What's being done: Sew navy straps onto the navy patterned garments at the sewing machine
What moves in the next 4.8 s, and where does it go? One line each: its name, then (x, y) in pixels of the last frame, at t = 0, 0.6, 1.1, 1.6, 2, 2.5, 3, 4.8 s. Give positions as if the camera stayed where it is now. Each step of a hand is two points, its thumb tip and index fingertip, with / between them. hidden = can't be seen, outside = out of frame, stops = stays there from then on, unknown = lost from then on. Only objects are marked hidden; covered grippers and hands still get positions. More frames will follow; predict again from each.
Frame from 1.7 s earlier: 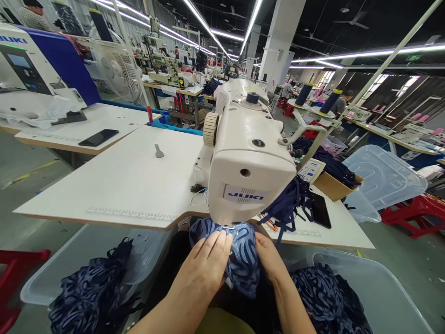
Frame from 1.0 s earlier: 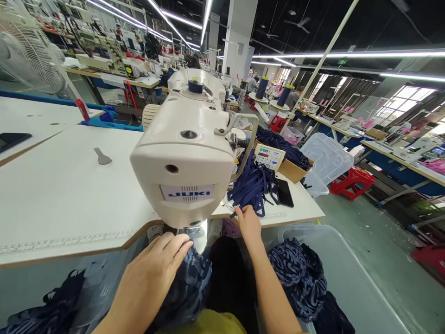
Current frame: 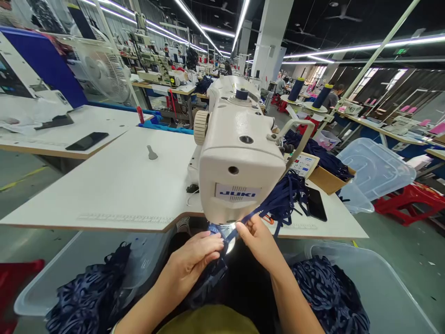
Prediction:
navy patterned garment: (211, 271) (216, 269) (218, 266) (217, 266) (224, 270) (225, 268) stops
left hand: (213, 255)/(223, 248) (217, 260)/(225, 247) (217, 258)/(227, 247) (226, 254)/(232, 243) (227, 250)/(231, 238) (228, 248)/(231, 235) (228, 250)/(231, 236) (230, 253)/(230, 236)
right hand: (237, 224)/(237, 224) (233, 230)/(233, 225) (233, 230)/(233, 224) (236, 220)/(234, 218) (232, 217)/(226, 218) (231, 218)/(224, 213) (233, 219)/(229, 218) (224, 212)/(220, 202)

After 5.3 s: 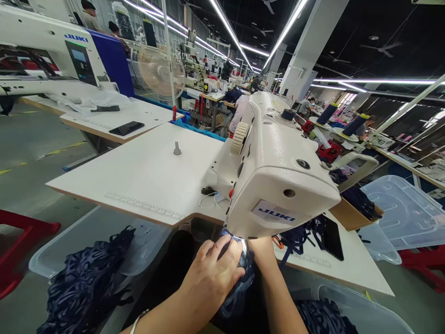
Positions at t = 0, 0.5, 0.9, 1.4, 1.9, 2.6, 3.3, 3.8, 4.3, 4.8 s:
navy patterned garment: (238, 283) (239, 280) (237, 289) (239, 296) (227, 323) (235, 274) (238, 272) (248, 259) (249, 263) (231, 257)
left hand: (243, 264)/(245, 247) (243, 265)/(244, 247) (240, 264)/(243, 246) (241, 266)/(250, 248) (238, 293)/(232, 314) (233, 268)/(244, 253) (238, 261)/(245, 247) (243, 272)/(241, 247) (244, 280)/(244, 249) (225, 270)/(242, 259)

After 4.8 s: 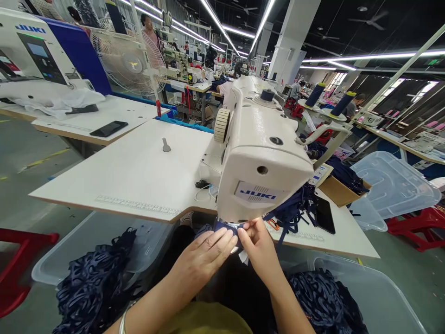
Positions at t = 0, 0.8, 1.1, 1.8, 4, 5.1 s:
navy patterned garment: (226, 243) (219, 238) (217, 237) (217, 235) (252, 265) (225, 289)
navy strap: hidden hidden hidden hidden (128, 219) (227, 260)
left hand: (221, 255)/(237, 243) (218, 251)/(233, 238) (219, 249)/(234, 237) (221, 249)/(234, 235) (82, 215)/(93, 221) (221, 270)/(227, 267)
right hand: (242, 231)/(243, 225) (243, 226)/(240, 235) (243, 226)/(240, 235) (243, 226)/(241, 236) (295, 239)/(294, 237) (232, 264)/(228, 262)

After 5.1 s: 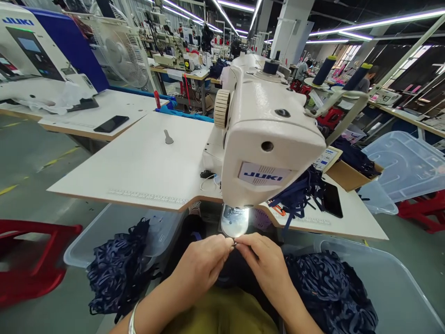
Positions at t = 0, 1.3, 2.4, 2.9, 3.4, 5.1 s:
navy patterned garment: (233, 269) (226, 266) (208, 256) (207, 256) (208, 251) (232, 227)
navy strap: (234, 243) (235, 249) (240, 245) (244, 244) (261, 263) (239, 213)
left hand: (229, 252)/(235, 250) (226, 247)/(229, 245) (233, 259)/(234, 265) (234, 259)/(235, 262) (236, 262)/(239, 259) (242, 234)/(245, 220)
right hand: (239, 247)/(235, 245) (241, 254)/(238, 260) (237, 252)/(239, 252) (242, 252)/(241, 250) (241, 262)/(247, 266) (247, 201)/(241, 196)

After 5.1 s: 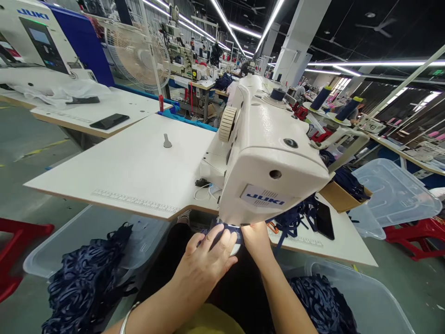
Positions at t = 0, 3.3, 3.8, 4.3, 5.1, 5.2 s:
navy patterned garment: (224, 243) (148, 267) stops
navy patterned garment: hidden (309, 311) (274, 327) (205, 278) (238, 299) (235, 287)
right hand: (242, 217)/(236, 210) outside (293, 304)/(295, 318) (204, 305)/(212, 272) (243, 284)/(236, 281) (243, 271)/(236, 257)

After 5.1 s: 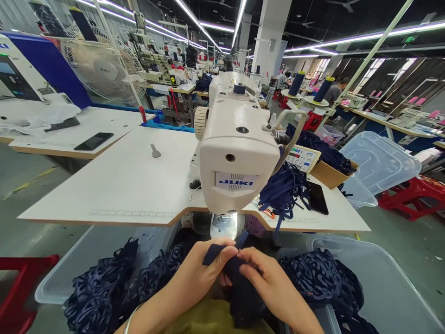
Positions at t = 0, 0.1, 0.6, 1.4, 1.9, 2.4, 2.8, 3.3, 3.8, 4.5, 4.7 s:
navy patterned garment: (236, 278) (233, 269) (234, 260) (233, 258) (232, 258) (227, 261) (231, 262) (263, 279) (228, 253) (232, 256) (233, 255)
left hand: (237, 246)/(236, 258) (238, 243)/(236, 244) (223, 248)/(229, 236) (227, 245)/(228, 226) (227, 243)/(227, 226) (227, 245)/(223, 227) (227, 243)/(226, 226) (213, 258)/(226, 253) (202, 252)/(219, 239) (209, 246)/(226, 230) (209, 246)/(226, 229)
right hand: (241, 265)/(235, 264) (240, 254)/(233, 244) (236, 229)/(240, 233) (237, 217)/(234, 226) (236, 217)/(234, 227) (237, 220)/(234, 220) (243, 238)/(240, 241) (283, 254)/(274, 261) (228, 223)/(231, 231) (238, 214)/(240, 218) (238, 214)/(240, 217)

